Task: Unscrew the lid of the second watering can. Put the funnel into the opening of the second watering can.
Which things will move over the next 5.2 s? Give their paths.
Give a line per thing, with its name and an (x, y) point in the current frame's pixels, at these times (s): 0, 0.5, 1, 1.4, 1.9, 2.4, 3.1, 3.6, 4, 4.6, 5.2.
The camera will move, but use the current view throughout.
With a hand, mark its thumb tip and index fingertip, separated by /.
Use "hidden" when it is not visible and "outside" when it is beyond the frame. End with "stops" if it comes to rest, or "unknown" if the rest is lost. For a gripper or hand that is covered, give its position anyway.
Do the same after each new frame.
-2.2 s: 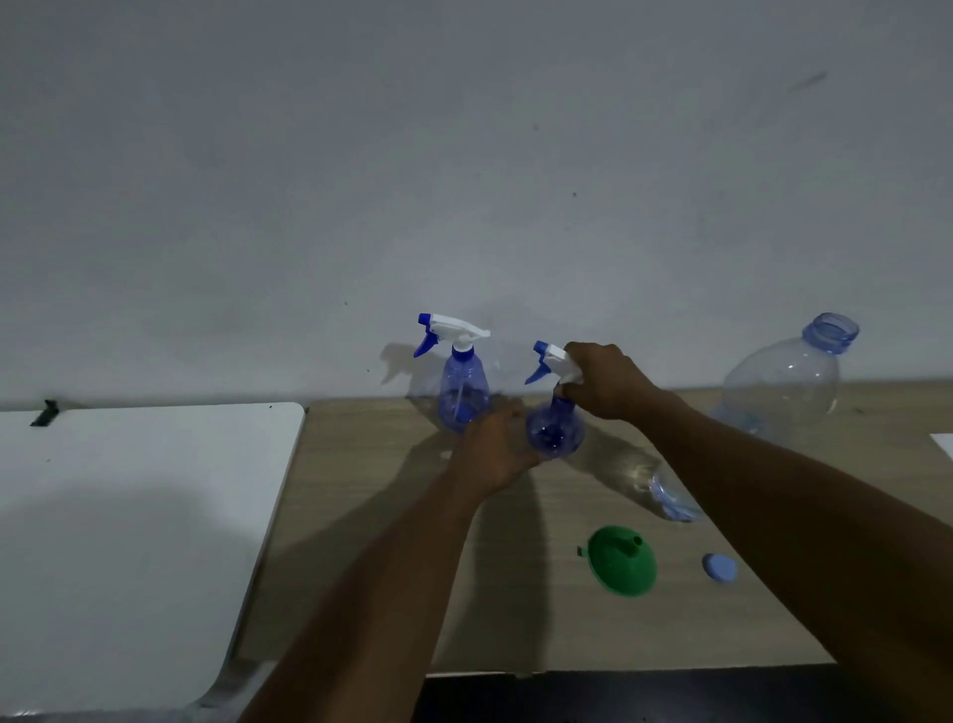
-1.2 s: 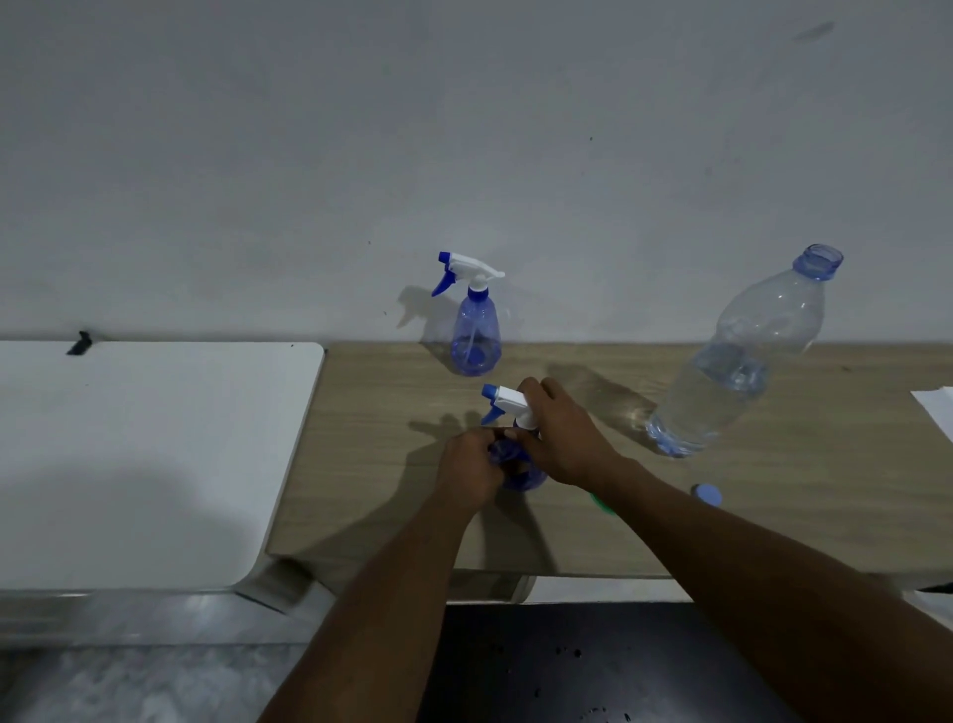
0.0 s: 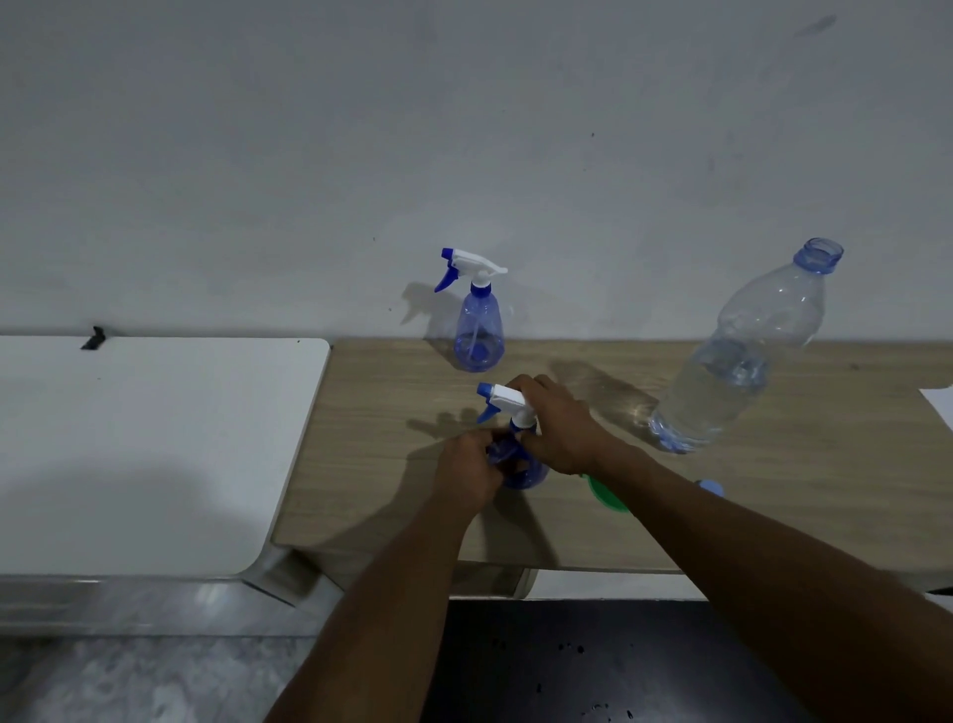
white and blue spray head: (508, 401) (512, 398) (514, 398) (528, 357) (582, 351) (563, 423) (584, 430) stops
green funnel: (608, 493) (608, 493) (608, 493) (608, 493) (608, 493) (608, 493) (619, 479) (519, 376) (510, 381) (515, 404) (527, 396)
right hand: (514, 435)/(508, 395) (512, 434)/(512, 392) (507, 446)/(509, 389) (527, 389)/(531, 360) (583, 373)/(590, 362) (563, 431)/(585, 429) (607, 480)/(611, 441) (510, 381)/(544, 356) (502, 411)/(539, 371) (504, 448)/(522, 373) (559, 403)/(581, 369)

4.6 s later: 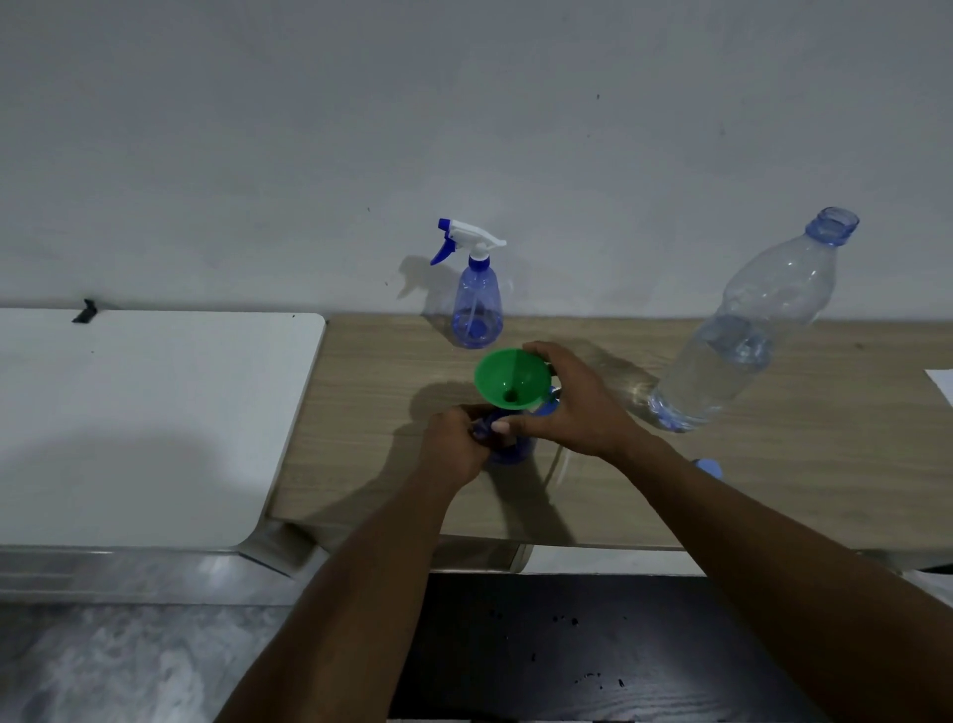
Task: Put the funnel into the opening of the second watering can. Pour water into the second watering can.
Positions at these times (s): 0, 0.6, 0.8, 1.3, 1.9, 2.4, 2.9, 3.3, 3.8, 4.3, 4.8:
round blue spray bottle: (509, 441) (513, 434) (518, 431) stops
clear plastic water bottle: (749, 326) (749, 326) (749, 326) (755, 323) (690, 332) (652, 358) (667, 365) (675, 375) (685, 379) stops
left hand: (506, 439)/(504, 414) (518, 442)/(509, 416) (522, 436)/(511, 411) stops
right hand: (499, 424)/(520, 349) (557, 380)/(580, 345) (680, 331)/(690, 356) (710, 319)/(783, 322) (654, 334)/(713, 286) (616, 373)/(625, 304) (630, 386)/(621, 320) (639, 392)/(621, 328) (654, 393)/(629, 325) stops

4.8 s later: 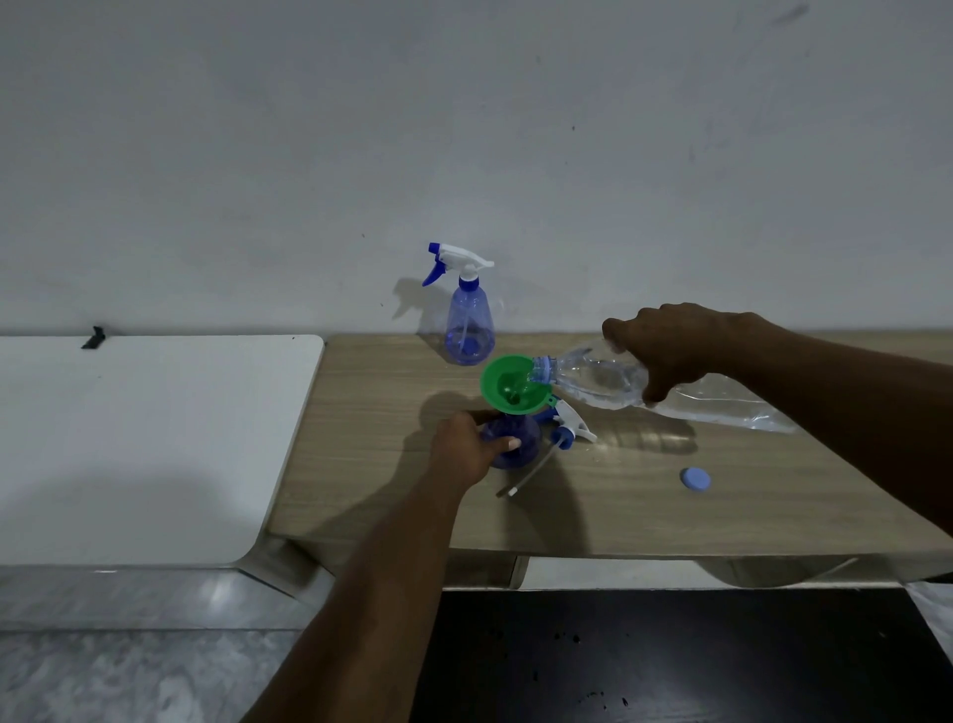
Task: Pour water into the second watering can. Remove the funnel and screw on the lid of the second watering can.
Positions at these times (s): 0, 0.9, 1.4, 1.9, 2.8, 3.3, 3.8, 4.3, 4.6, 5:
round blue spray bottle: (512, 441) (513, 440) (513, 441) (513, 442) (512, 448) (488, 448) (448, 457) (449, 456) (461, 448) (493, 437)
green funnel: (517, 385) (517, 385) (517, 385) (517, 385) (460, 376) (412, 423) (401, 420) (408, 420) (442, 395) (538, 414)
clear plastic water bottle: (667, 391) (660, 369) (660, 337) (680, 341) stops
left hand: (519, 445)/(504, 421) (521, 447)/(506, 424) (523, 447)/(505, 422) (522, 449)/(504, 423) (523, 453)/(509, 428) (492, 459)/(487, 436) (432, 462)/(424, 449) (442, 464)/(429, 449) (459, 458)/(449, 440) (499, 443)/(487, 420)
right hand: (640, 401)/(613, 336) (630, 380)/(633, 319) (628, 343)/(687, 298) (634, 371)/(702, 337) (499, 430)/(494, 350) (485, 391)/(491, 379) (405, 423)/(406, 410) (414, 416)/(411, 407) (451, 382)/(452, 377) (551, 389)/(554, 387)

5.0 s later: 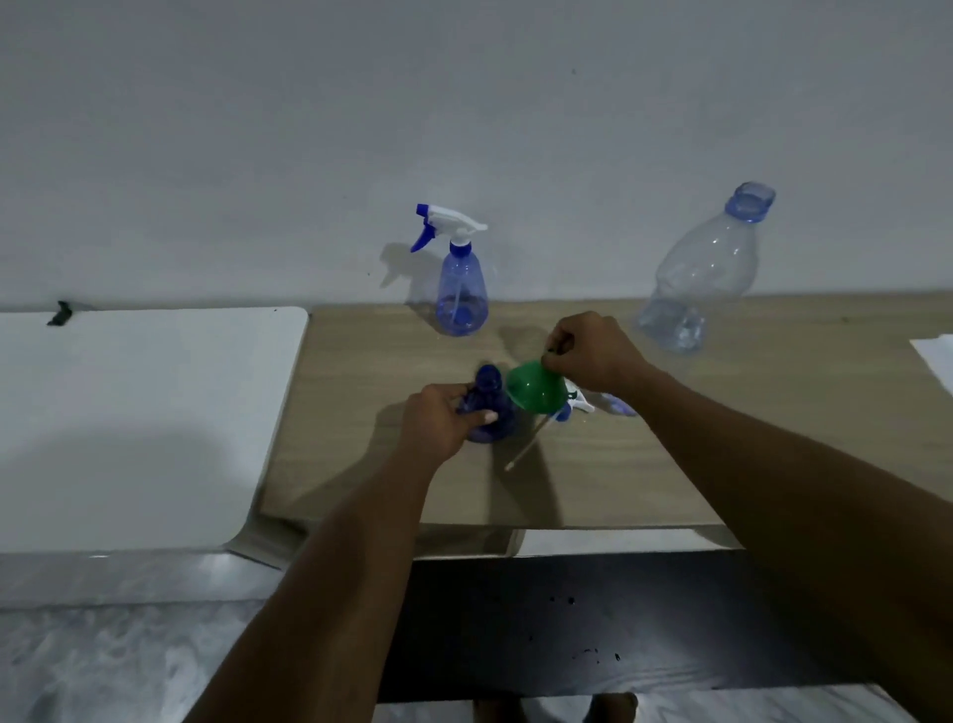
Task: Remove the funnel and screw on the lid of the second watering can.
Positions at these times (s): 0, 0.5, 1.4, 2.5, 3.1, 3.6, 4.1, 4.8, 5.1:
round blue spray bottle: (488, 411) (505, 412) (506, 414) stops
white and blue spray head: (575, 398) (575, 398) (551, 379) (523, 284) (487, 358) (493, 350) stops
green funnel: (536, 388) (588, 431) (603, 453) stops
left hand: (495, 418)/(482, 393) (513, 419)/(495, 391) stops
right hand: (549, 361)/(552, 359) (598, 424)/(606, 415) (559, 398)/(566, 382) (522, 330)/(528, 268) (506, 376)/(486, 337) (498, 389)/(499, 350) (490, 387)/(504, 349) (492, 384)/(509, 354) (494, 388)/(508, 356)

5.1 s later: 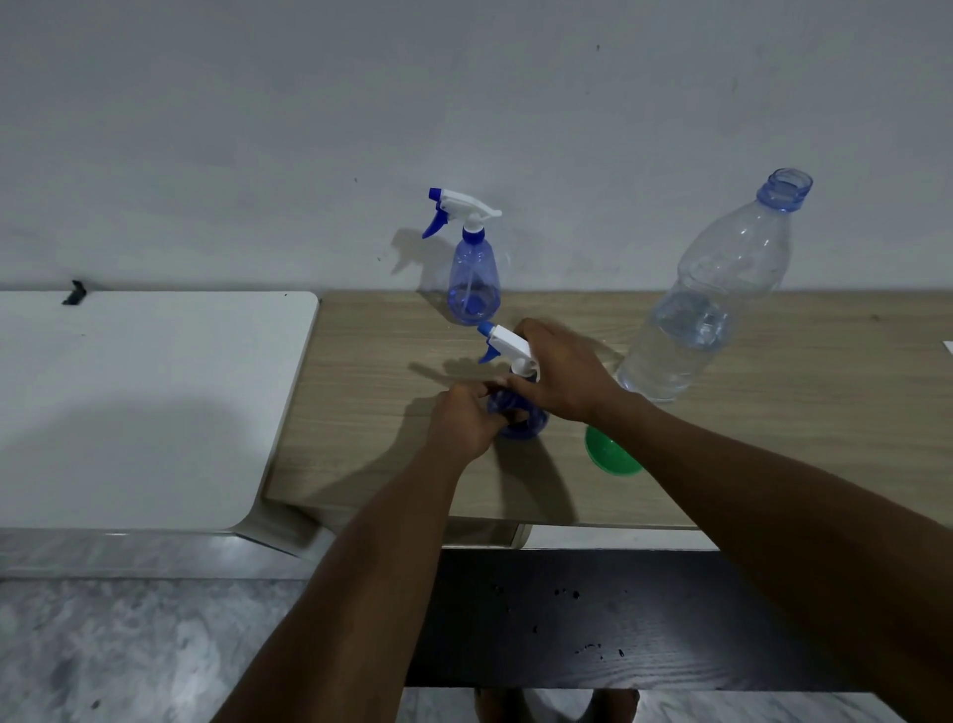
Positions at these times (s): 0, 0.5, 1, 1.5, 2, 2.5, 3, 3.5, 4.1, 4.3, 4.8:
round blue spray bottle: (518, 413) (519, 412) (526, 421) (530, 483) (533, 505) (529, 508) (518, 471) (543, 343) (550, 298) stops
white and blue spray head: (508, 344) (510, 342) (528, 336) (530, 377) (515, 396) (513, 397) (498, 366) (528, 253) (548, 229) stops
left hand: (524, 416)/(509, 392) (521, 412)/(506, 392) (530, 423)/(520, 396) (536, 470)/(523, 459) (531, 491)/(520, 487) (526, 495)/(515, 490) (517, 460)/(508, 448) (542, 349)/(528, 330) (555, 332)/(546, 296) stops
right hand: (504, 380)/(519, 348) (503, 385)/(519, 352) (518, 374)/(536, 352) (529, 365)/(512, 363) (519, 368)/(495, 393) (515, 375)/(494, 396) (508, 352)/(512, 374) (536, 252)/(536, 250) (562, 228)/(558, 225) (565, 236)/(555, 229) (561, 246)/(558, 212)

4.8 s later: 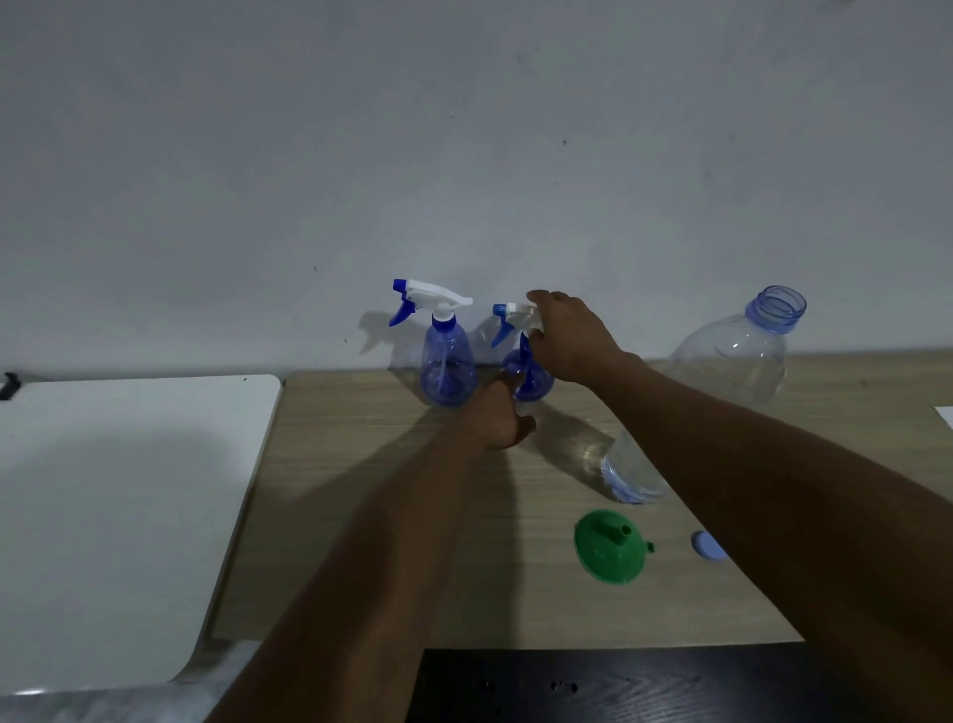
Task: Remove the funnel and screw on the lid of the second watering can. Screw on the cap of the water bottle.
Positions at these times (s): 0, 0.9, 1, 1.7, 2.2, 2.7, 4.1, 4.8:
light blue bottle cap: (707, 546) (707, 546) (707, 546) (740, 542) (949, 303) (938, 307) (933, 310) (947, 312)
left hand: (535, 422)/(522, 371) (605, 490)/(582, 428) (640, 490)/(603, 415) (714, 477)/(659, 413) (797, 490)/(737, 426) (826, 489)/(751, 424) stops
right hand: (537, 332)/(532, 295) (684, 488)/(668, 486) (715, 500)/(700, 498) (740, 551)/(732, 536) outside/(941, 308) outside/(918, 289) (916, 332)/(943, 305) outside/(927, 301)

